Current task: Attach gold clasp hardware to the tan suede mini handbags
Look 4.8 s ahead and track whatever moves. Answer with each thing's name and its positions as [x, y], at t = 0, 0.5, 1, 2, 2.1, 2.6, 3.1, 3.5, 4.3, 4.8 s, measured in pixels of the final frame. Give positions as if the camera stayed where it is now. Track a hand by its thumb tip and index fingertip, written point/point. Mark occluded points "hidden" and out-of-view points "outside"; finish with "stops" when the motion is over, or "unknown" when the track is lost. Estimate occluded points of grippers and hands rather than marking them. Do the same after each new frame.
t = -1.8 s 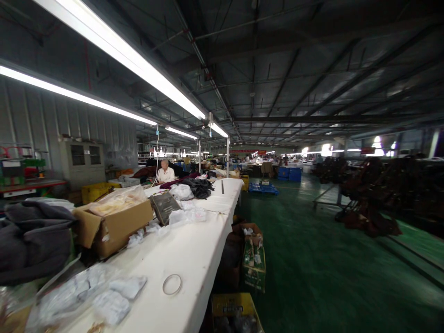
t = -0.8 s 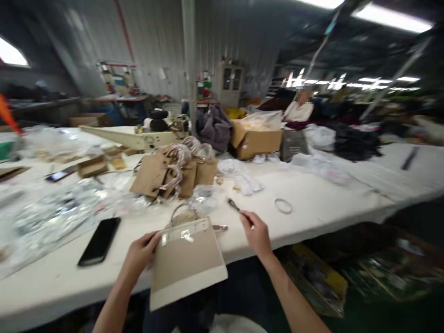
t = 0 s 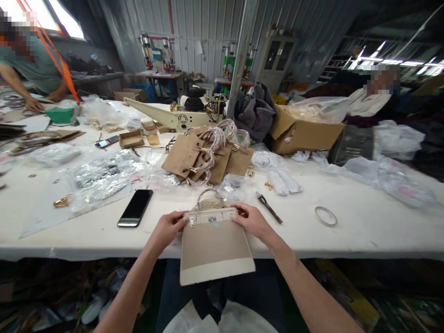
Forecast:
beige handbag panel with handle and clasp: [216, 245] [213, 244] [207, 246] [206, 247] [207, 246] [216, 244] stops
left hand: [190, 216]/[192, 213] [189, 216]/[192, 217] [185, 211]/[181, 205] [191, 208]/[189, 200] [195, 208]/[193, 199] [226, 216]/[232, 211] [227, 215]/[230, 207] stops
right hand: [233, 215]/[230, 206] [233, 215]/[231, 206] [220, 226]/[216, 227] [222, 230]/[214, 230] [227, 227]/[219, 226] [235, 221]/[230, 214] [234, 217]/[229, 217] [233, 212]/[230, 207] [246, 203]/[244, 199] [269, 200]/[268, 202]

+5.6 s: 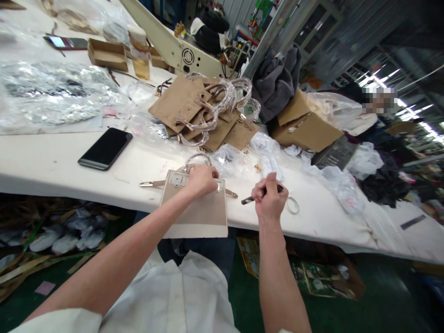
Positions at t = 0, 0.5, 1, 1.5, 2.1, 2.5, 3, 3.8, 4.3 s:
beige handbag panel with handle and clasp: [195, 205] [194, 205] [194, 205] [193, 205] [192, 206] [193, 205] [193, 206] [189, 206] [184, 207]
dark metal hand tool: [262, 194] [229, 180] [225, 175] [225, 177] [226, 178] [230, 168] [223, 173] [229, 179] [187, 177]
left hand: [211, 184]/[216, 178] [212, 185]/[217, 180] [212, 184]/[217, 181] [210, 184]/[216, 180] [210, 184]/[216, 181] [210, 185]/[216, 181] [210, 185]/[217, 181] [192, 169]/[195, 165] [169, 185]/[171, 182]
right hand: [270, 172]/[262, 186] [235, 158]/[230, 181] [231, 157]/[228, 179] [234, 150]/[234, 174] [231, 157]/[228, 180] [243, 137]/[241, 162] [226, 151]/[227, 174] [234, 161]/[230, 183] [199, 152]/[196, 179]

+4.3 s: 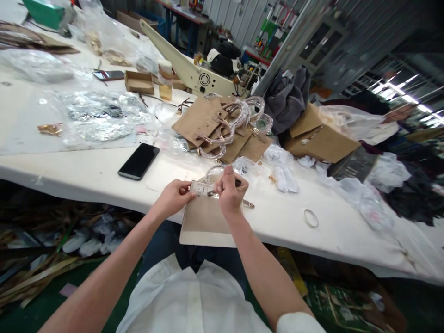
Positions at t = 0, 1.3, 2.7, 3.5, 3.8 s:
dark metal hand tool: [224, 189] [208, 183] [208, 188] [208, 175] [205, 185]
left hand: [196, 194]/[196, 191] [195, 191]/[185, 195] stops
right hand: [231, 167]/[225, 190] [210, 164]/[210, 185] [208, 167]/[208, 188] [208, 145]/[212, 167] [207, 164]/[209, 185]

